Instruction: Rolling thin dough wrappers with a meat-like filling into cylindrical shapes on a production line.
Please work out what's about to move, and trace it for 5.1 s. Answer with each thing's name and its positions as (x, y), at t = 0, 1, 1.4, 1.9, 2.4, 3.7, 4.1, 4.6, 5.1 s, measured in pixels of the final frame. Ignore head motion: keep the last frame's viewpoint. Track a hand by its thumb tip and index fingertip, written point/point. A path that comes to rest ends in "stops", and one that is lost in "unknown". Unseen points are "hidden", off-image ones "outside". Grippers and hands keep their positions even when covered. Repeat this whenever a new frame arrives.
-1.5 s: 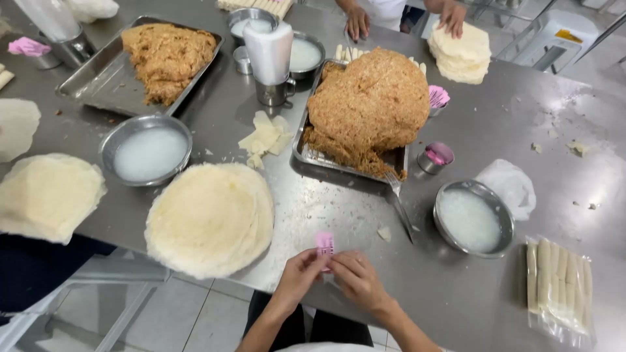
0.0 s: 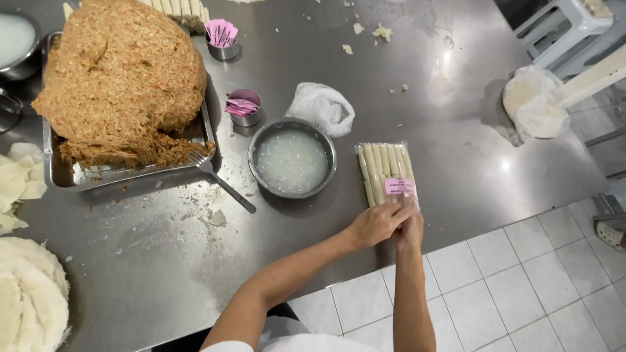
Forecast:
pink paper label: (399, 186) (366, 214) stops
clear bag of spring rolls: (387, 178) (382, 196) (279, 273) stops
small stack of round wrappers: hidden hidden outside outside (177, 314) (181, 309) (179, 309) (179, 318) (180, 330)
left hand: (403, 218)/(408, 213) (239, 290)/(241, 266) outside outside (98, 313)/(127, 294) (122, 348)/(133, 335) (119, 347)/(124, 330) (131, 334)/(125, 300) (136, 336)/(142, 307)
right hand: (405, 195)/(400, 198) (411, 242)/(401, 255) (239, 259)/(236, 262) (242, 269)/(237, 275) (269, 270)/(272, 255) (139, 345)/(141, 345) (147, 325)/(147, 318) (168, 312)/(159, 309) (186, 290)/(180, 286)

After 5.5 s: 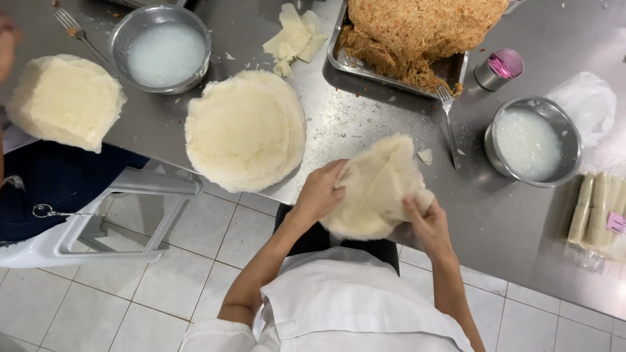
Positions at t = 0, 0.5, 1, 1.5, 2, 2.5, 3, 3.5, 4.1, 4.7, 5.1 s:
small stack of round wrappers: (370, 194) (354, 178) (247, 133) stops
thin spring roll wrapper: (383, 184) (399, 182) (399, 225) (377, 198) stops
metal fork: (450, 126) (450, 126) (450, 126) (450, 126) (450, 126) (450, 126) (450, 126) (455, 84) (451, 86) (449, 129) (398, 213)
left hand: (338, 186)/(353, 159) (334, 186)/(347, 154) (374, 214)/(336, 141) (375, 185)/(374, 157) (374, 202)/(367, 170) (357, 199)/(360, 189) (355, 195)/(356, 184) (346, 182)/(344, 175) (344, 179)/(343, 175) (348, 182)/(346, 178) (354, 213)/(356, 205)
right hand: (405, 200)/(405, 196) (432, 171)/(422, 186) (407, 206)/(398, 206) (391, 189)/(395, 169) (498, 125)/(498, 125) (375, 173)/(384, 145) (374, 162)/(378, 139) (453, 90)/(444, 77) (446, 87)/(434, 83) (456, 141)/(448, 132) (413, 226)/(405, 221)

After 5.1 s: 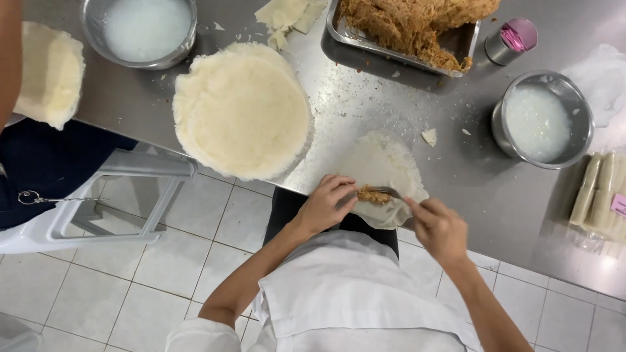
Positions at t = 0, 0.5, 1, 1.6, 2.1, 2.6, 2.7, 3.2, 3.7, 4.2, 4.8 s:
thin spring roll wrapper: (379, 181) (379, 181) (379, 181) (386, 175) (383, 170) (379, 169) (386, 165) (383, 173) (383, 171) (381, 175) (385, 165)
metal fork: (401, 197) (400, 193) (471, 99) (458, 104) stops
left hand: (356, 198)/(357, 189) (355, 200)/(360, 193) (350, 211)/(363, 189) (380, 192)/(389, 172) (386, 196)/(391, 189) (346, 183)/(352, 182) (377, 192)/(380, 192) (375, 202)/(390, 184) (374, 202)/(388, 193) (376, 200)/(386, 191) (367, 180)/(374, 171)
right hand: (416, 210)/(408, 204) (409, 199)/(402, 193) (466, 119)/(477, 80) (381, 187)/(379, 174) (419, 209)/(415, 196) (380, 203)/(376, 191) (377, 204)/(373, 193) (500, 125)/(509, 114) (406, 159)/(406, 139) (376, 150)/(372, 132) (394, 183)/(390, 174)

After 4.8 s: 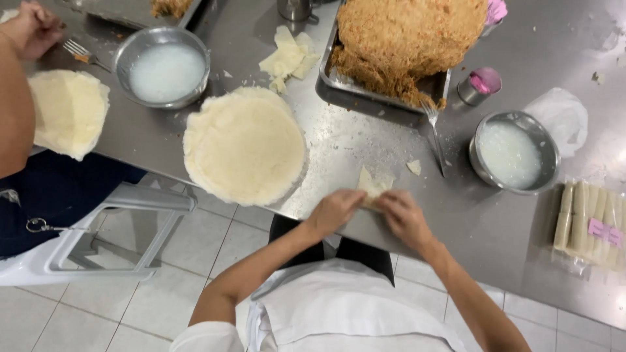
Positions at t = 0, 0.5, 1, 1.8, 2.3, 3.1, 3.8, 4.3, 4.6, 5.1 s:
small stack of round wrappers: (245, 146) (245, 146) (245, 146) (245, 146) (245, 146) (245, 146) (270, 146) (368, 200) stops
thin spring roll wrapper: (373, 191) (374, 183) (377, 170) (369, 180) (342, 157) (319, 142) stops
thin spring roll wrapper: hidden hidden hidden hidden hidden hidden (271, 148) (366, 200) stops
left hand: (358, 206)/(364, 198) (369, 185)/(374, 177) (376, 160)/(377, 155) (351, 184)/(337, 163) (330, 185)/(311, 158) (267, 155)/(277, 145) (295, 174)/(300, 167) (287, 190)/(298, 188) (311, 212)/(317, 209) (331, 217)/(330, 208)
right hand: (383, 208)/(378, 200) (384, 192)/(383, 181) (386, 163)/(384, 160) (371, 185)/(371, 171) (336, 172)/(345, 147) (479, 217)/(476, 210) (485, 220)/(482, 213) (335, 230)/(338, 214) (335, 225)/(334, 223) (336, 220)/(335, 218)

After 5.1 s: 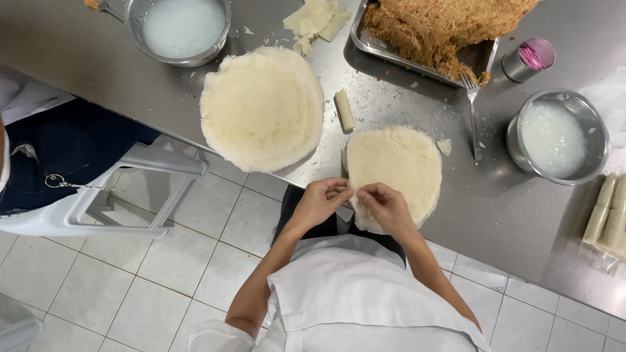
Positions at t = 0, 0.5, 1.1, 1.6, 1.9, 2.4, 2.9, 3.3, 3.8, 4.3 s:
small stack of round wrappers: (393, 178) (389, 185) (385, 197) (262, 115) stops
thin spring roll wrapper: (393, 178) (391, 181) (393, 188) (467, 194) (389, 203) (385, 179) stops
metal fork: (473, 116) (473, 116) (473, 116) (473, 116) (473, 116) (473, 116) (493, 77) (484, 73) (489, 75) (480, 66)
left hand: (354, 192)/(353, 183) (356, 200)/(350, 175) (380, 164)/(380, 175) (320, 137)/(287, 97) (372, 212)/(378, 187) (377, 145)/(387, 120) (344, 157)/(346, 147) stops
right hand: (358, 195)/(357, 193) (399, 183)/(389, 175) (389, 178)/(393, 167) (462, 170)/(461, 166) (430, 215)/(434, 210) (434, 176)/(435, 172) (492, 88)/(492, 76) (479, 82)/(470, 79) (484, 73)/(474, 68) (473, 79)/(465, 68)

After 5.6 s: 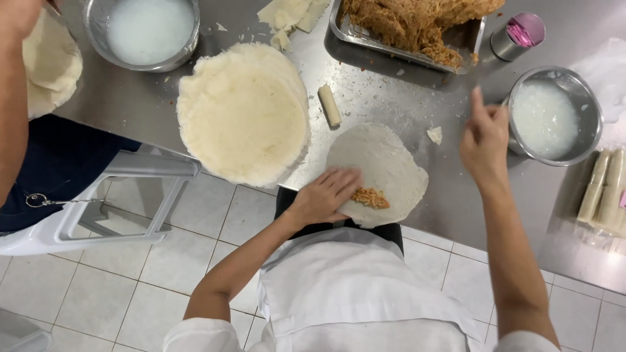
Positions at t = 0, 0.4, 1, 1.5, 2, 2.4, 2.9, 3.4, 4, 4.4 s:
thin spring roll wrapper: (377, 175) (382, 161) (380, 171) (379, 171) (384, 163) (378, 160) (377, 157) (378, 154) (380, 157) (376, 159)
left hand: (351, 219)/(364, 181) (377, 177)/(379, 152) (366, 172)/(367, 165) (354, 151)/(345, 133) (362, 150)/(372, 143) (367, 197)/(380, 177) (377, 187)/(386, 175) (371, 190)/(379, 183) stops
right hand: (475, 122)/(476, 89) (413, 148)/(409, 139) (382, 204)/(380, 187) (369, 204)/(364, 193) (367, 198)/(362, 185) (396, 203)/(389, 188) (411, 192)/(403, 181) (377, 196)/(376, 180) (521, 102)/(520, 108) (394, 159)/(390, 140)

